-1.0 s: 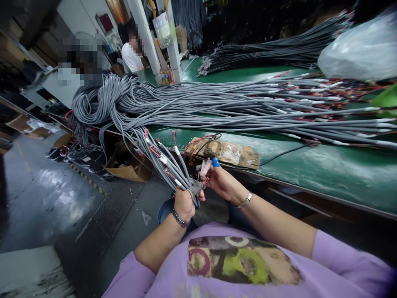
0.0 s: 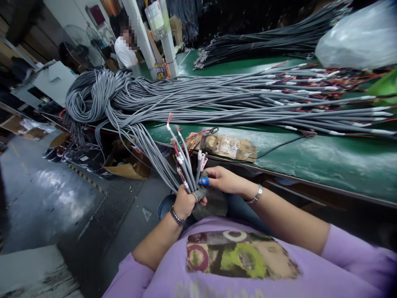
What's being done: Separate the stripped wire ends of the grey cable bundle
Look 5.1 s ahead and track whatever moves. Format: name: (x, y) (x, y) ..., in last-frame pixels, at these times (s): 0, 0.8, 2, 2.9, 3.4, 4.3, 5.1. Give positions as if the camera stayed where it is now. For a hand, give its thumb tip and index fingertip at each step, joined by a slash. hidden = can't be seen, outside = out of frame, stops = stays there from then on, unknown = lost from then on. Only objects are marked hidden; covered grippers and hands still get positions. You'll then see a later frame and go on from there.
grey cable bundle: (169, 172) (171, 167) (168, 168) (170, 163) (169, 163) (169, 163) (167, 172)
left hand: (208, 188)/(205, 194) (203, 183)/(201, 188) (197, 181)/(196, 187) (200, 174)/(199, 177) (200, 176)/(199, 180) (199, 173)/(197, 176) (208, 187)/(205, 192)
right hand: (200, 182)/(205, 185) (203, 182)/(208, 183) (202, 179)/(207, 183) (208, 154)/(201, 167) (211, 151)/(199, 162) (206, 155)/(200, 162) (200, 181)/(205, 184)

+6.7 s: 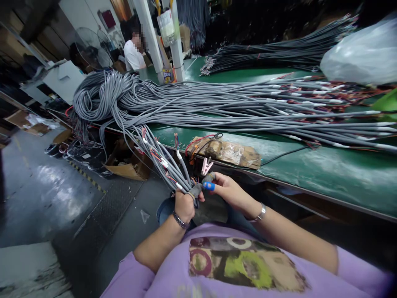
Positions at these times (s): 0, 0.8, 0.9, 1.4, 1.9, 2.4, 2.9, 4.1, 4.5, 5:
left hand: (201, 183)/(200, 191) (202, 185)/(200, 193) (201, 184)/(199, 192) (201, 176)/(199, 181) (204, 177)/(202, 182) (199, 180)/(197, 185) (200, 176)/(197, 180) (197, 180)/(197, 187) (199, 184)/(198, 186) (194, 182)/(194, 181)
right hand: (205, 184)/(207, 185) (202, 183)/(206, 185) (203, 182)/(207, 185) (211, 161)/(206, 172) (212, 156)/(205, 165) (212, 159)/(204, 168) (213, 159)/(207, 169) (202, 181)/(205, 182) (202, 180)/(208, 185) (212, 158)/(204, 166)

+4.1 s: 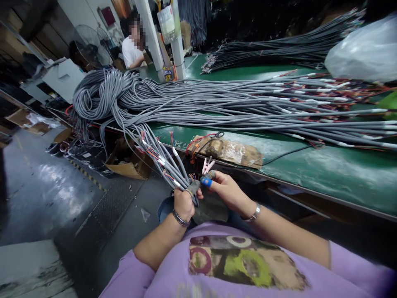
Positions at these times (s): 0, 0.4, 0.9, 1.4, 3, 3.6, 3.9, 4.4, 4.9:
grey cable bundle: (171, 168) (171, 169) (167, 166) (169, 163) (164, 184) (153, 188) (149, 188) (128, 189) (120, 199)
left hand: (198, 179)/(198, 187) (200, 184)/(199, 186) (195, 182)/(195, 181) (199, 179)/(199, 179) (188, 204)/(194, 205) (180, 216)/(189, 214) (176, 223)/(186, 222) (137, 214)/(150, 220) unknown
right hand: (203, 181)/(206, 182) (203, 180)/(209, 184) (213, 157)/(205, 165) (212, 157)/(205, 164) unknown

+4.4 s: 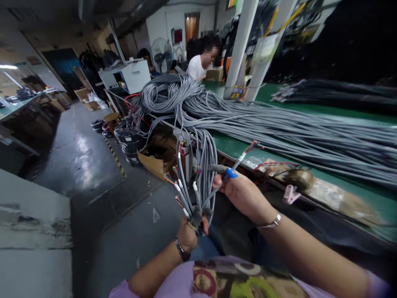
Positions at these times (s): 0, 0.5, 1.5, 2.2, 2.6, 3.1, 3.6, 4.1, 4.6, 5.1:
grey cable bundle: (198, 182) (194, 188) (234, 192) (233, 192) (231, 186) (232, 195) (232, 208) (239, 202) (241, 195) (249, 196)
right hand: (228, 168)/(217, 174) (211, 202)/(209, 205) (276, 260)/(271, 252) (265, 240)/(269, 238) (259, 230)/(261, 234) (305, 230)/(295, 232) (281, 245)/(268, 238) (274, 243)/(265, 240) (298, 239)/(283, 234) (336, 249)/(330, 252)

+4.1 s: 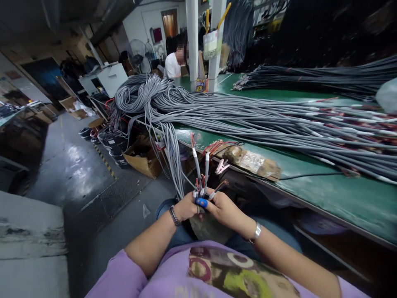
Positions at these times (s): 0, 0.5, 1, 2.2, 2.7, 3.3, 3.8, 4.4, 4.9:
grey cable bundle: (181, 178) (182, 172) (181, 170) (188, 174) (186, 165) (186, 170) (184, 163) (188, 173) (188, 174)
left hand: (214, 213)/(211, 207) (206, 194)/(209, 192) (221, 188)/(226, 190) (222, 193)/(219, 199) (211, 182)/(210, 189) (215, 187)/(212, 197) (209, 183)/(205, 194) (219, 191)/(214, 199) (217, 191)/(213, 200)
right hand: (197, 202)/(196, 203) (217, 197)/(211, 196) (228, 196)/(229, 200) (220, 188)/(223, 192) (218, 191)/(223, 198) (216, 184)/(217, 186) (218, 199)/(222, 203) (218, 189)/(220, 192) (219, 188)/(220, 190)

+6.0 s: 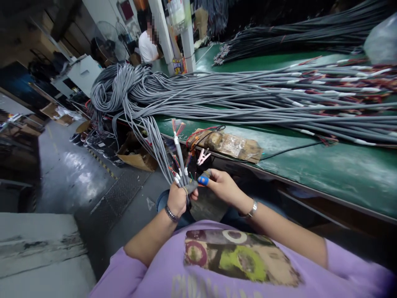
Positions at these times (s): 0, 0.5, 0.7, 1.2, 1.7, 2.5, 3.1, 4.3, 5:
grey cable bundle: (169, 170) (170, 170) (171, 170) (170, 170) (169, 167) (169, 159) (168, 162) (169, 163) (170, 160)
left hand: (198, 181)/(196, 189) (199, 183)/(197, 191) (202, 186)/(200, 192) (200, 183)/(198, 192) (198, 179)/(195, 186) (197, 171)/(194, 169) (197, 174)/(193, 176) (197, 174)/(195, 178) (196, 171)/(193, 173)
right hand: (197, 179)/(203, 182) (203, 175)/(204, 175) (194, 181)/(200, 181) (202, 173)/(206, 178) (218, 161)/(212, 171) (206, 150)/(199, 158) (212, 148)/(200, 160) stops

